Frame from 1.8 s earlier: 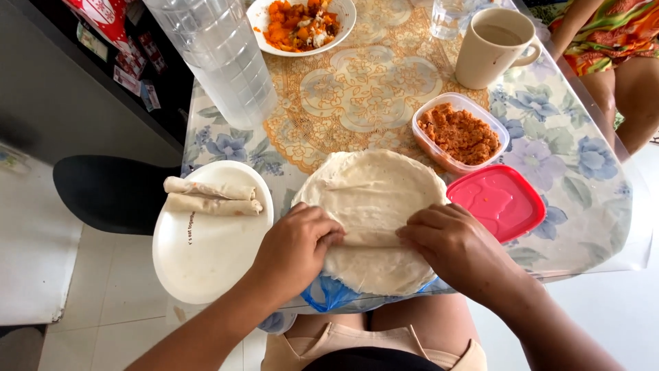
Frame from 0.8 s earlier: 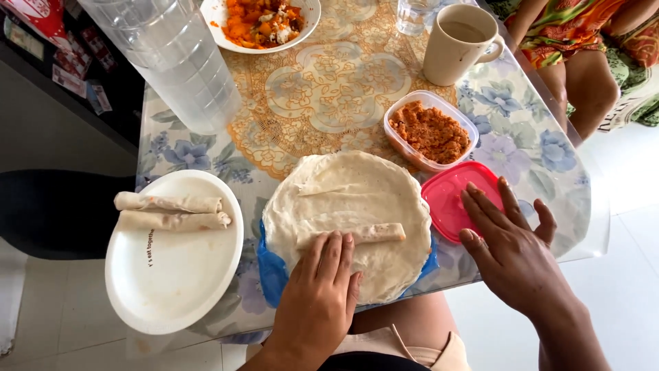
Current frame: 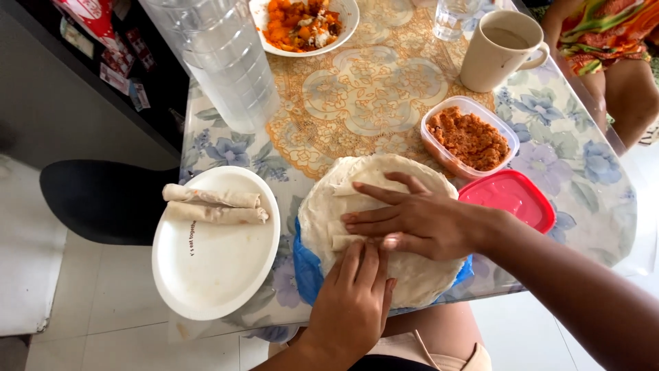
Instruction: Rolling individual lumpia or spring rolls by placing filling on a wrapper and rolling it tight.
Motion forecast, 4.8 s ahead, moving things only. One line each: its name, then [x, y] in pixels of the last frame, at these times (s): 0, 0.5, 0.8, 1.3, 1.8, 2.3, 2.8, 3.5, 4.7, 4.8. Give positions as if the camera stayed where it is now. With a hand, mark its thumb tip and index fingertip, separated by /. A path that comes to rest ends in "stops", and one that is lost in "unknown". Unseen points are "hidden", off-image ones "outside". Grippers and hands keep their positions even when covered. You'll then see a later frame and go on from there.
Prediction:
rolled lumpia: [377, 242] [387, 242] [396, 245] [391, 228] [388, 207] [331, 226] [215, 232] [228, 234] stops
thin lumpia wrapper: [366, 204] [366, 204] [366, 204] [366, 204] [366, 204] [366, 204] [366, 204] [395, 233] [431, 228] [416, 235]
left hand: [393, 284]/[379, 245] [393, 285]/[380, 244] [385, 268]/[379, 253] [370, 221]/[372, 218] [373, 227]/[378, 208] [315, 240]/[325, 213] [195, 223]/[190, 217] [361, 208]/[331, 187] [347, 214]/[332, 201] [332, 201]/[326, 199]
right hand: [382, 245]/[349, 225] [445, 233]/[399, 209] [411, 254]/[373, 226] [397, 248]/[393, 225] [396, 215]/[382, 203] [365, 218]/[357, 209] [267, 234]/[265, 225] [445, 196]/[445, 181] [494, 231]/[493, 212] [479, 226]/[483, 214]

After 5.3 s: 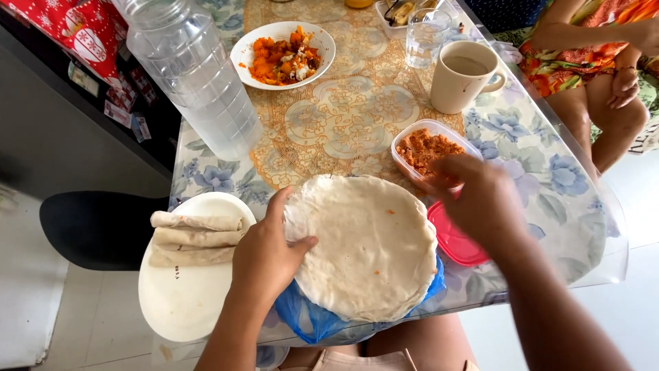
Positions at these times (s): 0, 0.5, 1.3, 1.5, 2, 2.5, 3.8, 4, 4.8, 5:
portion of orange filling: hidden hidden [371, 239] [352, 275] [353, 276] [359, 271] [352, 274] [348, 271] [356, 273] [369, 273]
left hand: [318, 238]/[287, 182] [306, 247]/[274, 192] [306, 255]/[290, 219] [333, 273]/[329, 240] [364, 288]/[360, 263] [359, 282]/[359, 264] [344, 291]/[350, 262] [329, 277]/[344, 260] [341, 285]/[345, 252] [357, 285]/[366, 271]
right hand: [430, 185]/[434, 169] [459, 165]/[453, 162] [378, 254]/[365, 235] [362, 285]/[351, 271] [393, 263]/[372, 246] [379, 280]/[369, 256] [365, 291]/[358, 263] [359, 286]/[358, 273] [383, 288]/[381, 259] [389, 286]/[390, 273]

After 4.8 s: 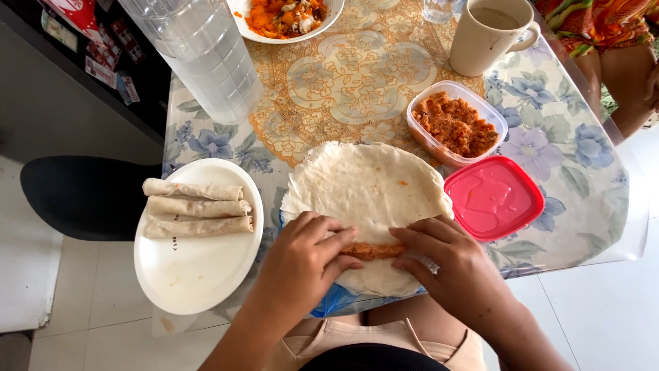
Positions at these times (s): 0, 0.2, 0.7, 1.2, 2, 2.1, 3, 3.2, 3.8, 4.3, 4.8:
portion of orange filling: [371, 250] [384, 250] [376, 247] [361, 247] [375, 248] [381, 250] [400, 251] [370, 249] stops
left hand: [352, 261]/[357, 227] [369, 262]/[379, 247] [354, 262]/[363, 242] [340, 256]/[345, 244] [353, 261]/[362, 249] [362, 262]/[367, 243] [392, 265]/[396, 239] [394, 263]/[393, 256] [321, 222]/[316, 207] [301, 211]/[282, 203] [314, 201]/[304, 198]
right hand: [396, 264]/[394, 234] [402, 262]/[403, 249] [393, 260]/[391, 240] [371, 259]/[373, 248] [404, 260]/[402, 249] [404, 263]/[402, 247] [415, 259]/[410, 244] [419, 257]/[403, 245] [481, 221]/[483, 186] [440, 216]/[451, 209] [435, 205]/[448, 201]

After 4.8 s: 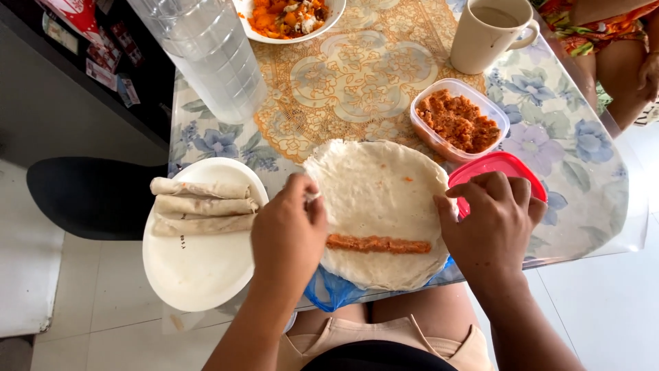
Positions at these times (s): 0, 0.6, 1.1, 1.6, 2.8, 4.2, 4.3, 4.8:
left hand: [321, 197]/[312, 195] [423, 267]/[415, 253] [434, 271]/[417, 263] [430, 265]/[415, 252] [312, 268]/[332, 258] [339, 236]/[357, 222] [338, 230]/[352, 221] [328, 229]/[332, 217]
right hand: [441, 201]/[454, 197] [443, 182]/[444, 180] [408, 168]/[414, 163] [409, 191]/[408, 173] [427, 262]/[419, 249] [400, 235]/[395, 220] [406, 229]/[394, 218] [408, 219]/[401, 210]

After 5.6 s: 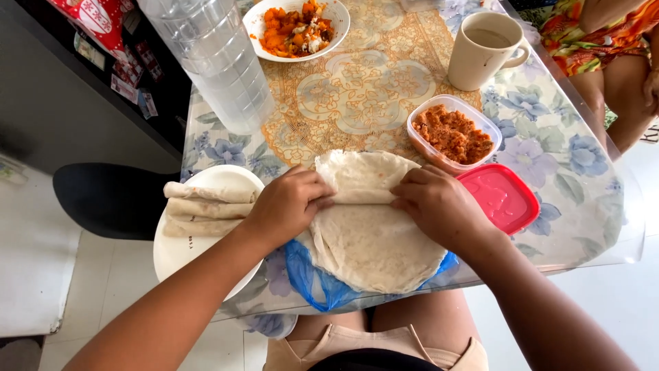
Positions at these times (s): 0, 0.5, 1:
thin lumpia wrapper: [362, 193] [369, 234] [371, 225]
left hand: [332, 203]/[332, 196] [331, 234]/[331, 234] [333, 243]/[343, 231]
right hand: [396, 206]/[394, 195] [406, 238]/[405, 232] [407, 231]/[403, 223]

